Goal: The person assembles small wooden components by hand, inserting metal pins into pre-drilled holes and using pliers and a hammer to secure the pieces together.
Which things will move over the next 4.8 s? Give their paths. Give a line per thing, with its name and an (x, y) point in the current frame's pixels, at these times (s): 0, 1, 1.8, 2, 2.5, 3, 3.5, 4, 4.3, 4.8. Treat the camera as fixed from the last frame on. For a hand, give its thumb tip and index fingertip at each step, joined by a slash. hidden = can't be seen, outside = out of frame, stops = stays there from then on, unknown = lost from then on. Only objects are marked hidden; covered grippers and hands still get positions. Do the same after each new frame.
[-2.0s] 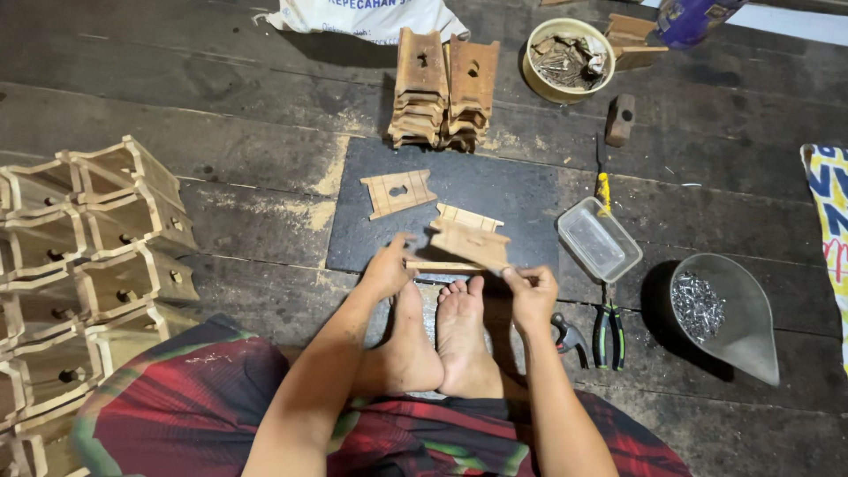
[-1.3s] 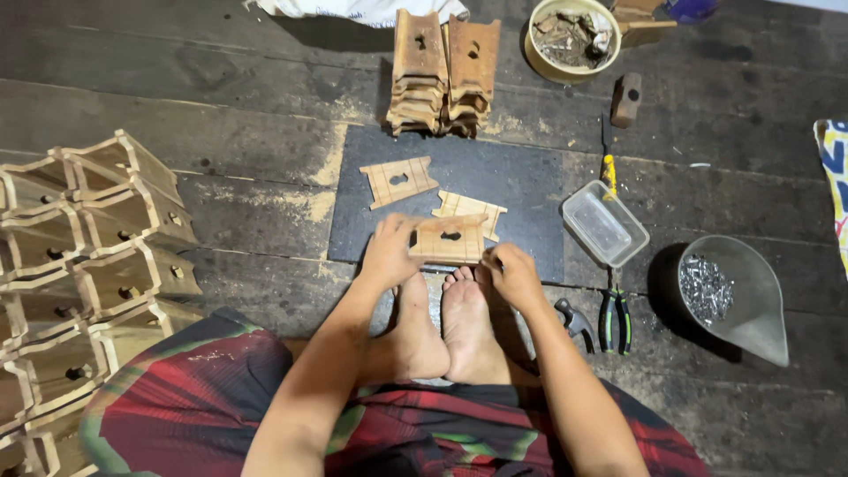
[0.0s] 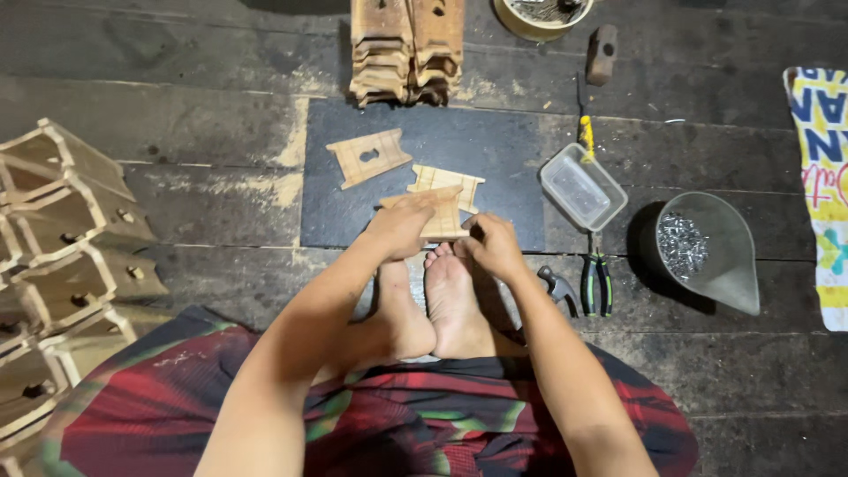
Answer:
wooden plate with keyhole cutout: (427, 212) (424, 206) (419, 203) (410, 192) (385, 165) (387, 172) stops
notched wooden plate: (444, 235) (442, 235) (430, 232) (418, 221) (411, 187) stops
pinch of small metal nails: hidden hidden hidden hidden hidden hidden hidden (706, 255) (730, 242) (621, 234)
left hand: (427, 242)/(433, 214) (426, 242)/(430, 222) (418, 229)/(423, 203) (413, 217)/(408, 188) (396, 189)/(391, 166) (503, 233)/(513, 211) (463, 235)/(467, 217) (446, 238)/(458, 218) (479, 229)/(501, 211) (561, 231)/(561, 231)
right hand: (465, 240)/(464, 227) (670, 261)/(678, 257) (672, 271)/(678, 262) (660, 264)/(664, 257) (674, 257)/(682, 265) (669, 257)/(680, 251) (680, 261)/(681, 255) (712, 251)/(718, 253) (735, 240)/(745, 243) (637, 232)/(643, 229)

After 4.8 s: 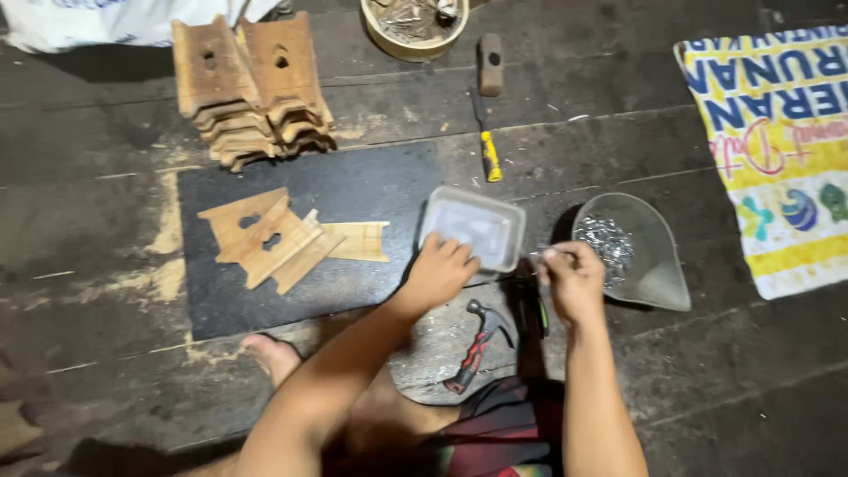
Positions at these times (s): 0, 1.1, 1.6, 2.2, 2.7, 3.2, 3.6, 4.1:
clear rectangular plastic tray: (473, 229) (408, 245) stops
black and green cutting pliers: (533, 301) (533, 301) (533, 301) (531, 290) (472, 303) (460, 301) (465, 296) (477, 294)
claw hammer with red and black handle: (476, 347) (474, 343) (484, 351) (497, 341) stops
left hand: (473, 266)/(474, 266) (416, 252)/(419, 252) (411, 246)/(410, 249) (429, 248)/(434, 242) (460, 272)/(459, 252) (456, 271)/(458, 251) (459, 270)/(462, 255) (479, 268)/(485, 251)
right hand: (550, 253)/(555, 249) (450, 358)/(489, 333) (485, 353)/(497, 342) (519, 302)/(527, 290) (459, 348)/(467, 324) (451, 342)/(457, 319) (454, 328)/(459, 310) (460, 308)/(464, 318)

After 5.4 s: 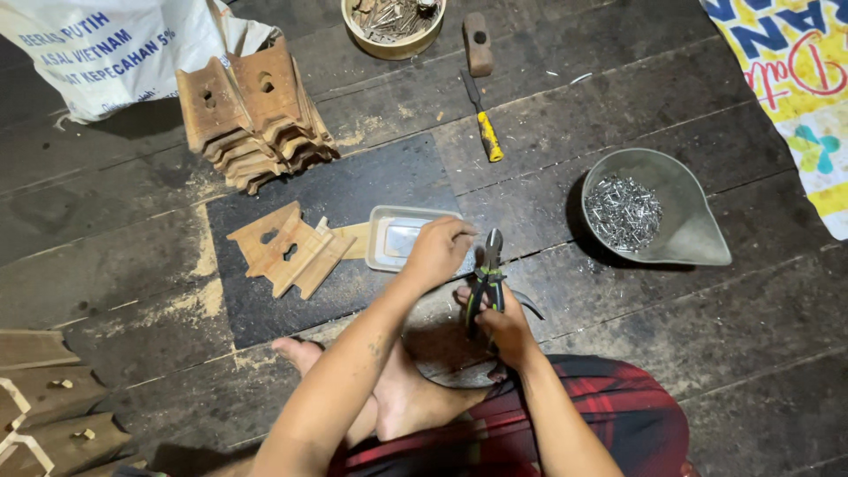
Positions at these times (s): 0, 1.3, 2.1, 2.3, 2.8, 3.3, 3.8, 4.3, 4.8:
left hand: (468, 239)/(477, 234) (429, 229)/(436, 223) (436, 240)/(431, 236) (462, 227)/(466, 223) (475, 257)/(477, 229) (473, 259)/(479, 225) (413, 242)/(419, 242) (445, 241)/(445, 242) (474, 248)/(481, 230)
right hand: (477, 319)/(477, 282) (475, 294)/(472, 300) (479, 320)/(473, 294) (473, 326)/(467, 293) (475, 320)/(469, 299) (469, 297)/(474, 309) (472, 298)/(475, 295) (476, 313)/(478, 285) (466, 327)/(464, 295)

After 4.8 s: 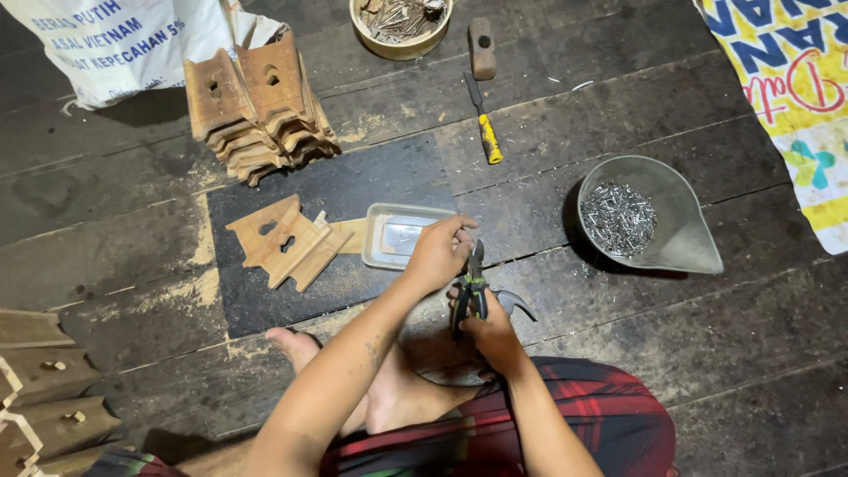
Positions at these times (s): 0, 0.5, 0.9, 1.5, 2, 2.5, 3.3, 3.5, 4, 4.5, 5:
black and green cutting pliers: (472, 284) (476, 285) (480, 282) (518, 272) (504, 275) (468, 288) (465, 284) (467, 287) (472, 285) (484, 285) (485, 283)
left hand: (469, 245)/(476, 227) (469, 253)/(480, 239) (471, 249)/(478, 233) (426, 256)/(428, 252) (425, 249)/(426, 245) (441, 241)/(445, 219) (457, 249)/(447, 250) (465, 255)/(450, 262) (462, 253)/(453, 260) (397, 228)/(401, 220) (430, 236)/(427, 235)
right hand: (458, 324)/(458, 291) (458, 310)/(463, 298) (462, 293)/(464, 303) (495, 281)/(499, 277) (482, 303)/(487, 278) (448, 325)/(450, 304) (460, 329)/(460, 302) (457, 326)/(460, 303) (448, 302)/(452, 305) (470, 293)/(471, 299) (466, 297)/(471, 298)

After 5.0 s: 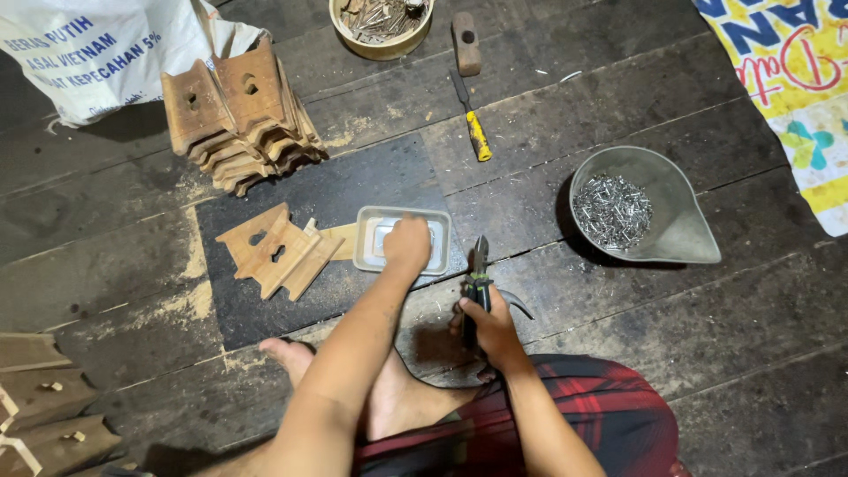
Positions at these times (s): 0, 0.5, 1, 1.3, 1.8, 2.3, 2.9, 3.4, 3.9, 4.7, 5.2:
clear rectangular plastic tray: (401, 240) (401, 240) (401, 240) (396, 243) (412, 253) (399, 245) stops
black and green cutting pliers: (477, 282) (477, 282) (472, 283) (474, 283) (473, 283) (476, 283) (474, 280) (644, 291) (615, 280) (471, 289) (473, 289)
left hand: (422, 236)/(419, 236) (422, 233)/(421, 228) (388, 247)/(391, 238) (423, 238)/(432, 240) (439, 241)/(436, 240) (428, 233)/(431, 234) (435, 245)/(429, 239) (463, 252)/(464, 246) (516, 230)/(515, 230) (464, 259)/(460, 238) (466, 264)/(458, 251)
right hand: (458, 298)/(464, 298) (459, 303)/(465, 293) (460, 321)/(459, 290) (459, 316)/(460, 284) (461, 319)/(458, 292) (462, 317)/(460, 292) (462, 312)/(460, 290) (614, 293)/(637, 277) (580, 300)/(597, 278) (465, 325)/(455, 295) (469, 320)/(466, 301)

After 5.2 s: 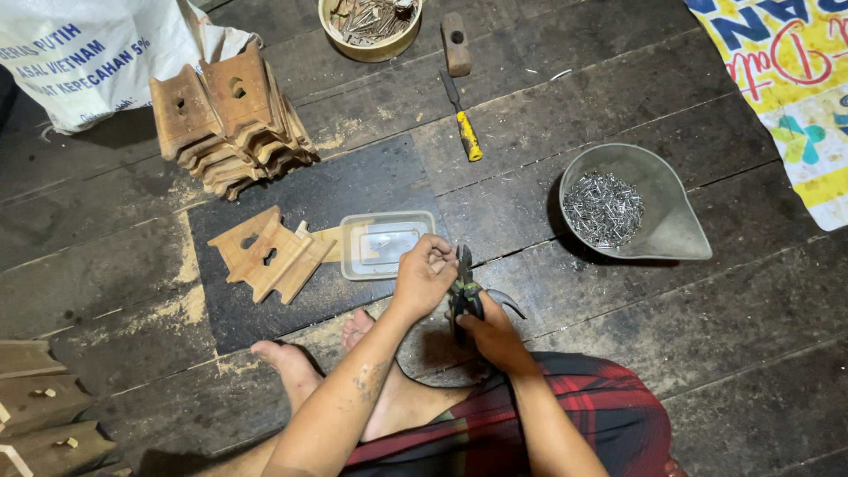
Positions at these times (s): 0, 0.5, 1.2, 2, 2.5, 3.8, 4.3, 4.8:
black and green cutting pliers: (464, 289) (455, 289) (457, 284) (448, 290) (440, 293) stops
left hand: (456, 264)/(448, 251) (447, 262)/(440, 253) (424, 260)/(424, 248) (408, 244)/(419, 240) (418, 257)/(423, 240) (423, 264)/(418, 248) (423, 264)/(412, 258) (399, 247)/(405, 238)
right hand: (460, 320)/(457, 301) (445, 305)/(445, 309) (440, 298)/(444, 302) (430, 317)/(430, 306) (434, 321)/(438, 316) (429, 312)/(440, 309) (422, 306)/(434, 314) (423, 318)/(429, 319)

